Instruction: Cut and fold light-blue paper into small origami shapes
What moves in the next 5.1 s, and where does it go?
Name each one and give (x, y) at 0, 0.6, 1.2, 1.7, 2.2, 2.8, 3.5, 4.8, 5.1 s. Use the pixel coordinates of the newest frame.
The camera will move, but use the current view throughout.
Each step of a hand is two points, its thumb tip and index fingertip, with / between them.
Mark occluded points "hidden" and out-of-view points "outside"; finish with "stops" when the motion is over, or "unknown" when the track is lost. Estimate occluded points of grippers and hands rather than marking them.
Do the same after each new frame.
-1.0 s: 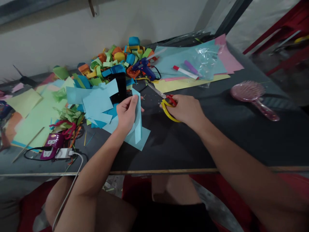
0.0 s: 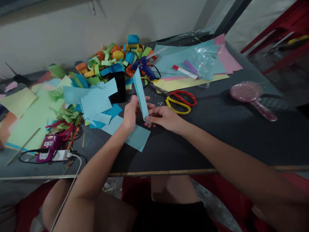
folded light-blue paper strip: (141, 95) (137, 95) (131, 96) (135, 97) (144, 95) (143, 126) (149, 126) (148, 122) (149, 121)
left hand: (132, 93)/(145, 99) (148, 99)/(147, 98) (141, 96)/(138, 95) (140, 93)/(138, 95) (122, 86)/(126, 93) (164, 118)/(157, 122) (153, 103)/(151, 109) (151, 103)/(147, 109) (149, 102)/(145, 108)
right hand: (142, 125)/(144, 124) (148, 121)/(148, 120) (150, 112)/(146, 109) (155, 102)/(155, 104) (165, 87)/(168, 93) (153, 110)/(156, 112) (151, 110)/(154, 111) (158, 102)/(159, 103) (175, 108)/(178, 100)

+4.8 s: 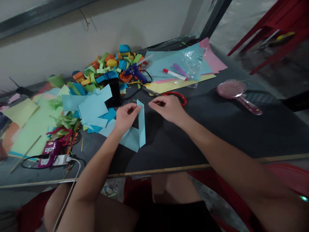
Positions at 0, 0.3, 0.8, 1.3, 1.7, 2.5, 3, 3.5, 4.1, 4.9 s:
red and yellow scissors: (167, 95) (162, 101) (160, 92) (152, 106) (155, 112) stops
folded light-blue paper strip: (141, 124) (142, 123) (137, 119) (134, 117) (134, 118) (134, 120) (134, 122) stops
left hand: (143, 106)/(140, 112) (141, 106)/(139, 111) (135, 101)/(135, 105) (131, 99)/(132, 103) (130, 99)/(130, 104) (131, 100)/(131, 105) (132, 100)/(131, 105) (131, 99)/(131, 105) (130, 99)/(130, 109) (131, 99)/(131, 105)
right hand: (150, 105)/(152, 106) (168, 109)/(170, 101) (152, 103)/(159, 100) (145, 119)/(152, 111) (147, 119)/(158, 116) (147, 121)/(159, 117) (147, 122)/(158, 118) (147, 122)/(159, 118) (147, 122)/(160, 118) (146, 119)/(163, 117)

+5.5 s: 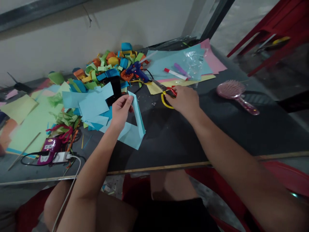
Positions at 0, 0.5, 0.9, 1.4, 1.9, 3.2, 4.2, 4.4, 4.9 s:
folded light-blue paper strip: (139, 115) (139, 117) (136, 118) (150, 106) (147, 105) (144, 114) (147, 114) (148, 114) (150, 113)
left hand: (132, 95)/(134, 101) (138, 99)/(139, 103) (141, 100)/(141, 105) (146, 106)/(143, 99) (142, 104)/(142, 99) (137, 113)/(141, 113) (143, 118)/(145, 108) (141, 119)/(146, 109) (148, 120)/(147, 113)
right hand: (165, 95)/(170, 93) (141, 121)/(137, 119) (138, 123)/(135, 120) (149, 103)/(149, 106) (146, 105)/(145, 104) (152, 109)/(145, 106) (153, 120)/(147, 116) (155, 120)/(148, 116) (155, 128)/(150, 116)

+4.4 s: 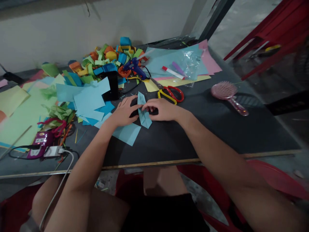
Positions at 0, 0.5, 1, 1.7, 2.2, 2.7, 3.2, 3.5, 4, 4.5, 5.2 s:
folded light-blue paper strip: (144, 111) (146, 110) (145, 109) (141, 106) (140, 103) (140, 101) (140, 100) (140, 100) (141, 102) (140, 100) (139, 95)
left hand: (137, 116)/(142, 107) (144, 117)/(143, 110) (145, 120)/(149, 112) (143, 119)/(144, 108) (140, 115)/(144, 110) (142, 111)/(142, 112) (142, 110)/(140, 93) (143, 110)/(141, 92) (142, 110)/(139, 94) (141, 105)/(138, 97) (142, 99)/(140, 98)
right hand: (150, 117)/(143, 113) (150, 126)/(146, 113) (152, 123)/(150, 111) (149, 118)/(145, 113) (146, 114)/(142, 114) (144, 110)/(142, 106) (146, 111)/(146, 106) (147, 110)/(146, 105) (146, 112)/(149, 107) (145, 111)/(147, 106) (142, 103)/(143, 103)

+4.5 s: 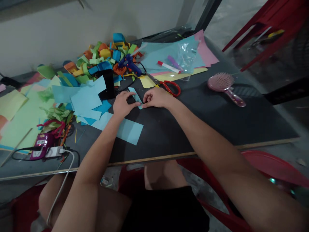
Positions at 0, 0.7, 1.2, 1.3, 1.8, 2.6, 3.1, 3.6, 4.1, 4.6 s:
folded light-blue paper strip: (136, 97) (134, 93) (139, 92) (137, 91) (139, 90) (135, 91) (135, 94) (137, 92) (137, 93) (138, 95)
left hand: (138, 103)/(135, 95) (137, 97)/(136, 96) (139, 96)/(136, 97) (138, 95)/(135, 97) (138, 97)/(137, 97) (140, 102)/(141, 103) (143, 104)/(144, 106) (139, 102)/(138, 98) (137, 103)/(139, 104) (139, 102)/(137, 99)
right hand: (142, 108)/(144, 103) (137, 100)/(138, 101) (137, 98)/(137, 97) (137, 98)/(137, 99) (138, 96)/(136, 99) (142, 96)/(136, 98) (142, 97)/(135, 99) (144, 95)/(136, 97) (143, 95)/(136, 98) (140, 97)/(136, 101)

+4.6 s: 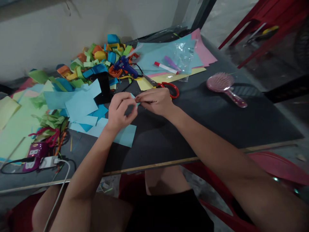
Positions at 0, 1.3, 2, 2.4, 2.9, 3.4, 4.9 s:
left hand: (136, 107)/(134, 104) (137, 111)/(139, 100) (137, 111)/(138, 100) (140, 114)/(143, 109) (138, 112)/(142, 109) (143, 111)/(143, 113) (135, 113)/(135, 114)
right hand: (137, 101)/(133, 105) (141, 106)/(141, 108) (146, 107)/(146, 106) (145, 109)/(149, 107) (145, 110)/(153, 107) (145, 108)/(151, 108) (148, 93)/(138, 88)

